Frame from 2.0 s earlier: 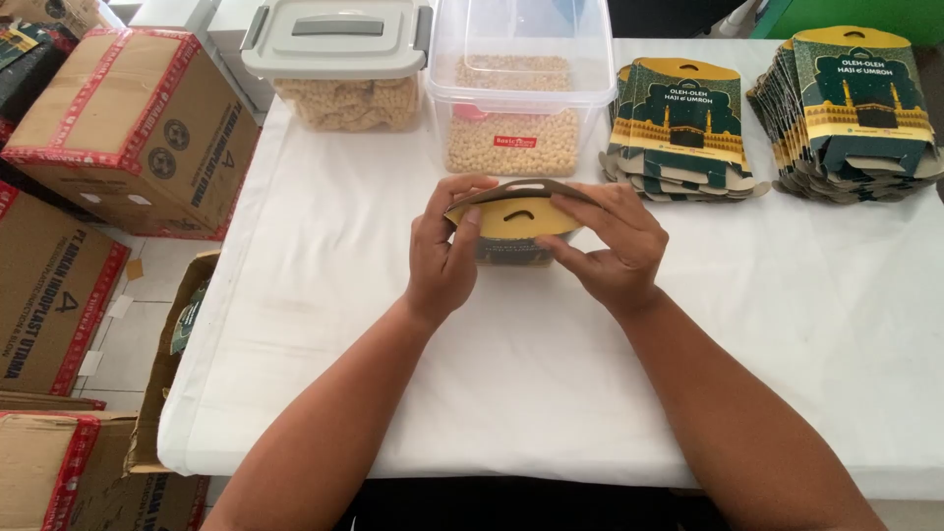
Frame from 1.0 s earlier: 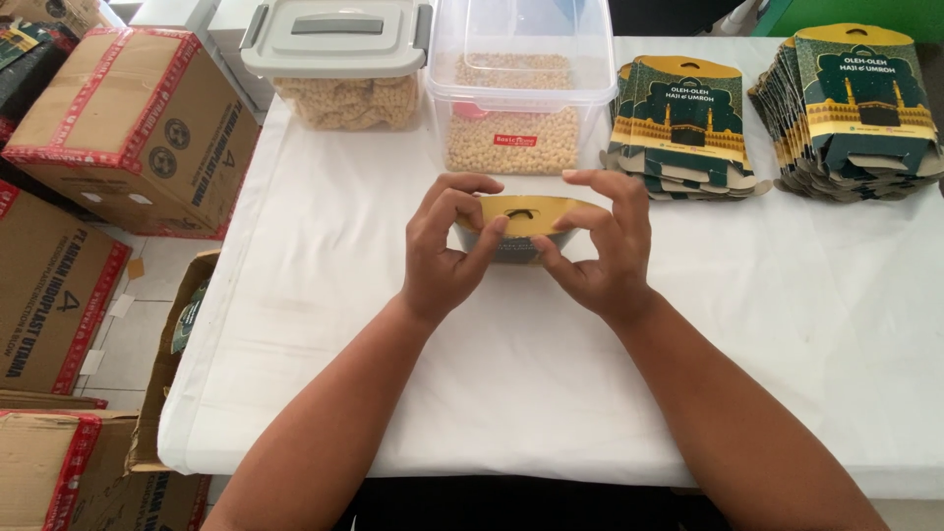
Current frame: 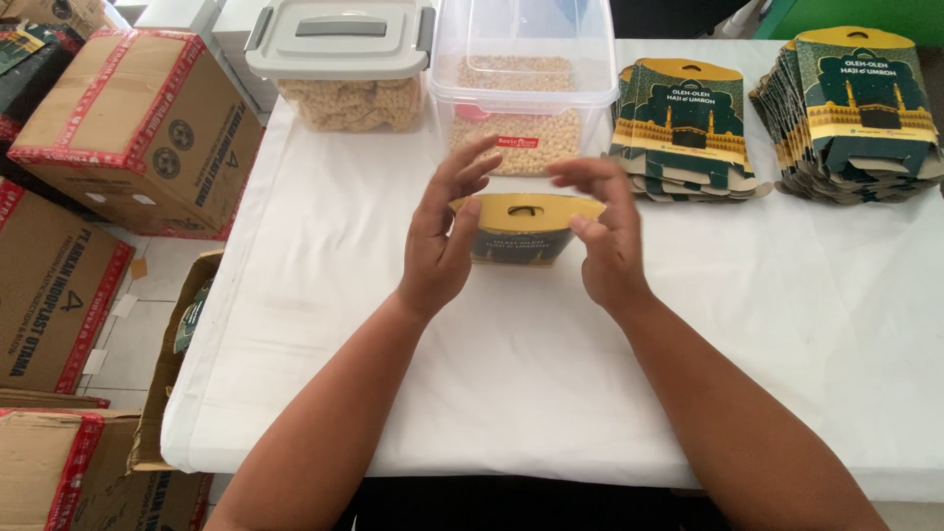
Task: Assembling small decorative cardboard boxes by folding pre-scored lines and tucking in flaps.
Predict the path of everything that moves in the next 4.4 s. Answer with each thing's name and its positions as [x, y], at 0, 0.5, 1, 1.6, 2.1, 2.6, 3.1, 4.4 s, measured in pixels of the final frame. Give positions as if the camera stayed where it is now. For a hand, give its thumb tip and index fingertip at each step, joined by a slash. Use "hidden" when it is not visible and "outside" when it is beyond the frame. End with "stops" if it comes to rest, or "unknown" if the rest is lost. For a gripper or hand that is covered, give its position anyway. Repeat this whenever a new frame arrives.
green and yellow decorative cardboard box: [524, 232] [506, 222] [255, 223] [197, 288] stops
green and yellow decorative cardboard box: [684, 121] [684, 121] [684, 121] [684, 121] [684, 121] [693, 120] hidden [507, 199]
left hand: [474, 198]/[482, 144] [491, 265]/[481, 219] [225, 270]/[158, 238] [167, 276]/[162, 275] [533, 262]/[533, 230] [543, 275]/[541, 247] [523, 228]/[525, 186] [514, 219]/[471, 191]
right hand: [574, 215]/[565, 168] [494, 274]/[519, 221] [510, 286]/[501, 250] [513, 287]/[503, 254] [600, 173]/[611, 187] [650, 134]/[699, 106] unknown

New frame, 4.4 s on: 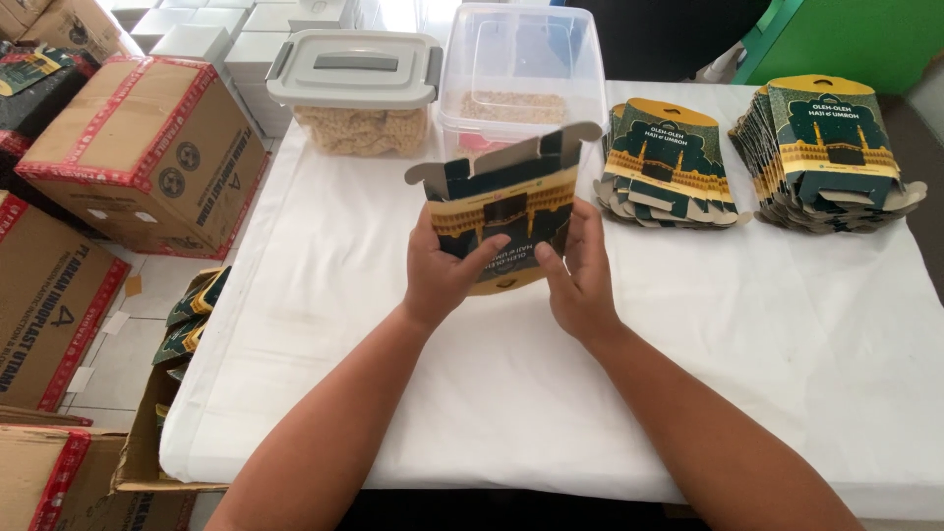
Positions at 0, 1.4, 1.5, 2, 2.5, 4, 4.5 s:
green and yellow decorative cardboard box: [504, 214] [525, 246] [528, 258] [527, 258] [522, 253] [537, 247] [535, 247]
left hand: [510, 236]/[471, 209] [532, 304]/[440, 215] [522, 298]/[465, 260] [504, 267]/[513, 244] [490, 236]/[505, 198] [527, 290]/[534, 277] [527, 292]/[530, 271]
right hand: [542, 246]/[553, 197] [554, 265]/[561, 233] [551, 271]/[553, 234] [557, 262]/[541, 248] [561, 296]/[572, 259] [538, 289]/[557, 268] [536, 294]/[544, 272]

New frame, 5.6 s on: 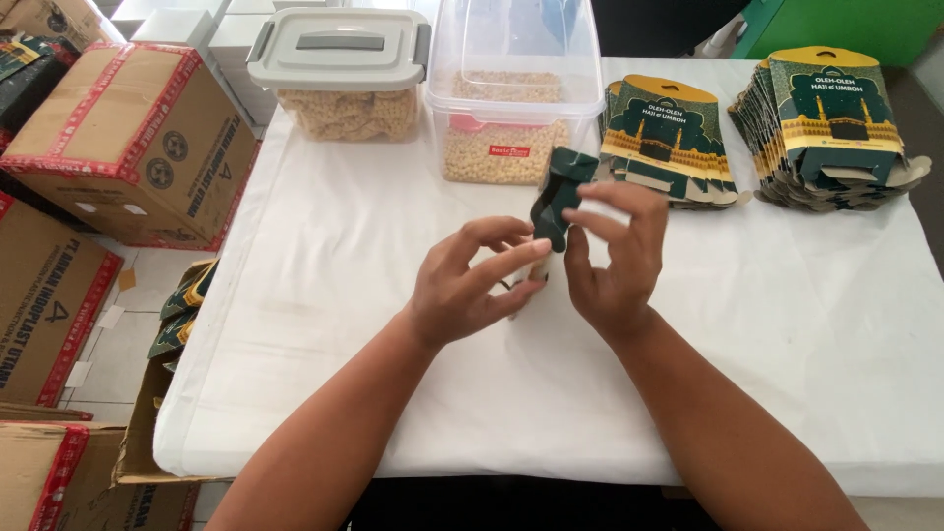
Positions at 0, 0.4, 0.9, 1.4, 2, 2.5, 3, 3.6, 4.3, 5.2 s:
green and yellow decorative cardboard box: [555, 218] [550, 220] [545, 226] [533, 226] [518, 211] [532, 210] [537, 224] [534, 227] [532, 227] [518, 224]
left hand: [541, 277]/[544, 248] [543, 288]/[551, 259] [540, 283]/[539, 258] [536, 282]/[533, 267] [532, 275]/[494, 236] [495, 228]/[490, 209] [517, 249]/[506, 230] [522, 257]/[496, 251] [523, 252]/[510, 229] [495, 238]/[523, 210]
right hand: [574, 224]/[566, 217] [555, 275]/[563, 263] [551, 271]/[566, 263] [542, 270]/[553, 266] [521, 313]/[513, 253] [594, 226]/[592, 207] [526, 233]/[544, 236] [541, 227]/[549, 241] [556, 228]/[542, 211] [538, 236]/[532, 213]

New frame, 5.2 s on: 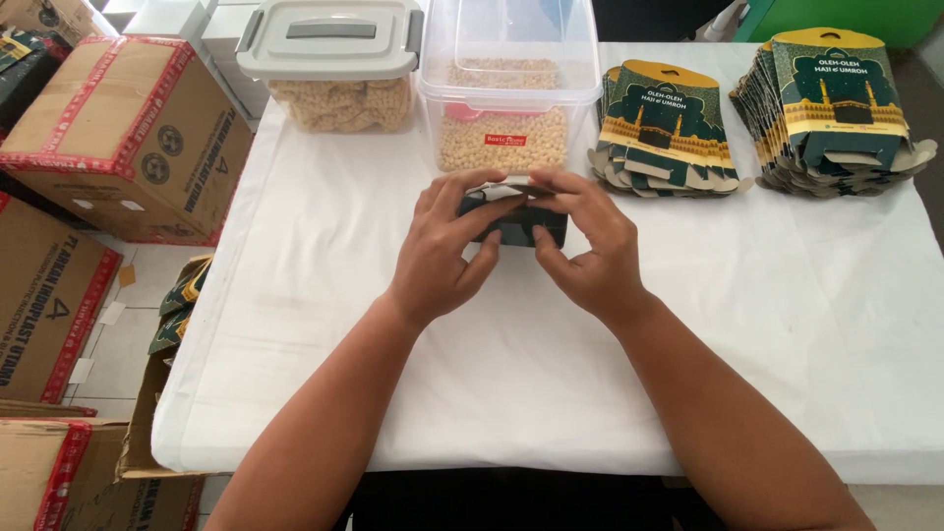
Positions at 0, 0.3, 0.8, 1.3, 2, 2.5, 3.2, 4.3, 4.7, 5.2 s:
green and yellow decorative cardboard box: [515, 214] [509, 215] [504, 215] [498, 211] [506, 182] [511, 181] [499, 192] [518, 241] stops
left hand: [492, 228]/[520, 200] [508, 233]/[518, 207] [514, 242]/[514, 227] [515, 238]/[504, 232] [496, 218]/[471, 179] [482, 208]/[462, 190] [462, 205]/[448, 189] [531, 330]/[510, 176] [530, 322]/[522, 197] [529, 314]/[521, 208]
right hand: [535, 226]/[529, 202] [528, 225]/[528, 204] [523, 226]/[521, 214] [514, 242]/[514, 212] [544, 205]/[554, 169] [555, 203]/[566, 172] [526, 232]/[555, 200] [545, 323]/[541, 237] [548, 317]/[542, 220] [538, 278]/[546, 213]

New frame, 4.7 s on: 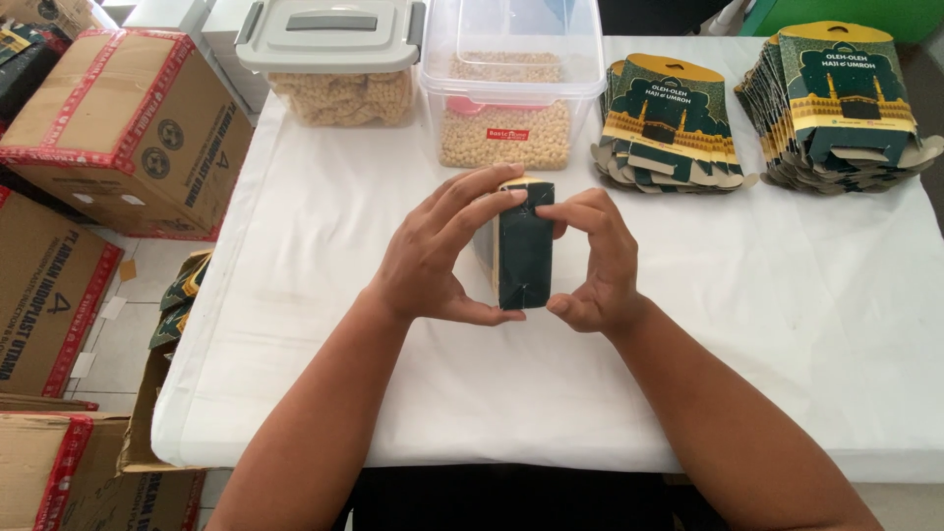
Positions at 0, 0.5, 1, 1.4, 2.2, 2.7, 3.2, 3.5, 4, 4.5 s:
green and yellow decorative cardboard box: [521, 243] [523, 238] [528, 237] [529, 237] [518, 191] [519, 223] [528, 230] [528, 231] [534, 225] [504, 133]
left hand: [532, 319]/[525, 192] [531, 310]/[524, 202] [533, 306]/[522, 221] [533, 303]/[520, 223] [511, 262]/[505, 168] [496, 247]/[497, 194] [529, 269]/[515, 199] [524, 260]/[514, 199] [521, 248]/[519, 194] [430, 169]/[422, 146]
right hand: [550, 313]/[545, 215] [540, 274]/[549, 208] [542, 243]/[559, 211] [547, 240]/[564, 211] [522, 252]/[577, 169] [532, 257]/[560, 192] [528, 258]/[549, 203] [527, 255]/[550, 206] [526, 251]/[574, 191] [544, 200]/[611, 133]

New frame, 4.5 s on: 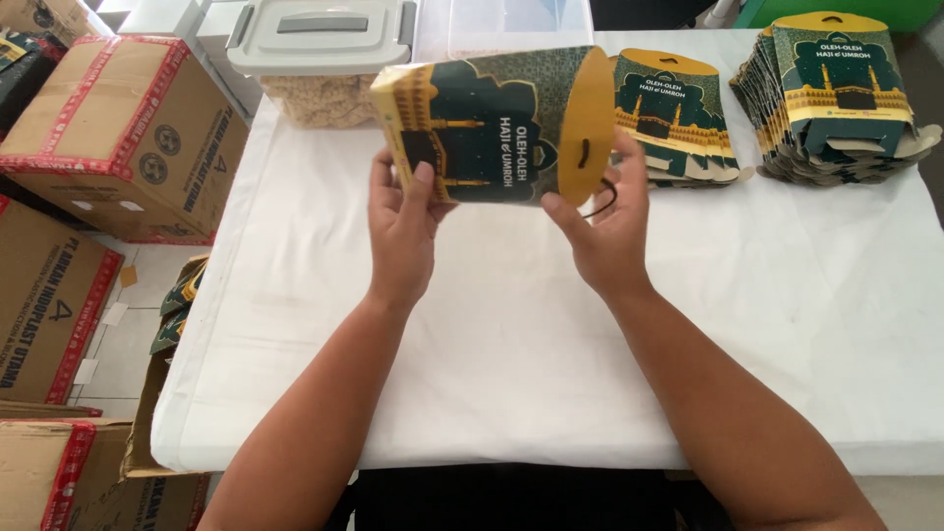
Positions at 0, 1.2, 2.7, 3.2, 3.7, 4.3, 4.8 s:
green and yellow decorative cardboard box: [499, 130] [525, 233] [508, 223] [508, 222] [508, 227] stops
left hand: [425, 168]/[417, 145] [541, 278]/[494, 168] [448, 201]/[483, 185] [455, 203]/[474, 184] [488, 219]/[472, 220] [493, 215]/[469, 221] [481, 216]/[458, 177]
right hand: [540, 197]/[606, 128] [600, 219]/[583, 198] [530, 227]/[538, 194] [533, 222]/[563, 180] [524, 238]/[541, 210] [568, 198]/[564, 200] [570, 201]/[540, 168]

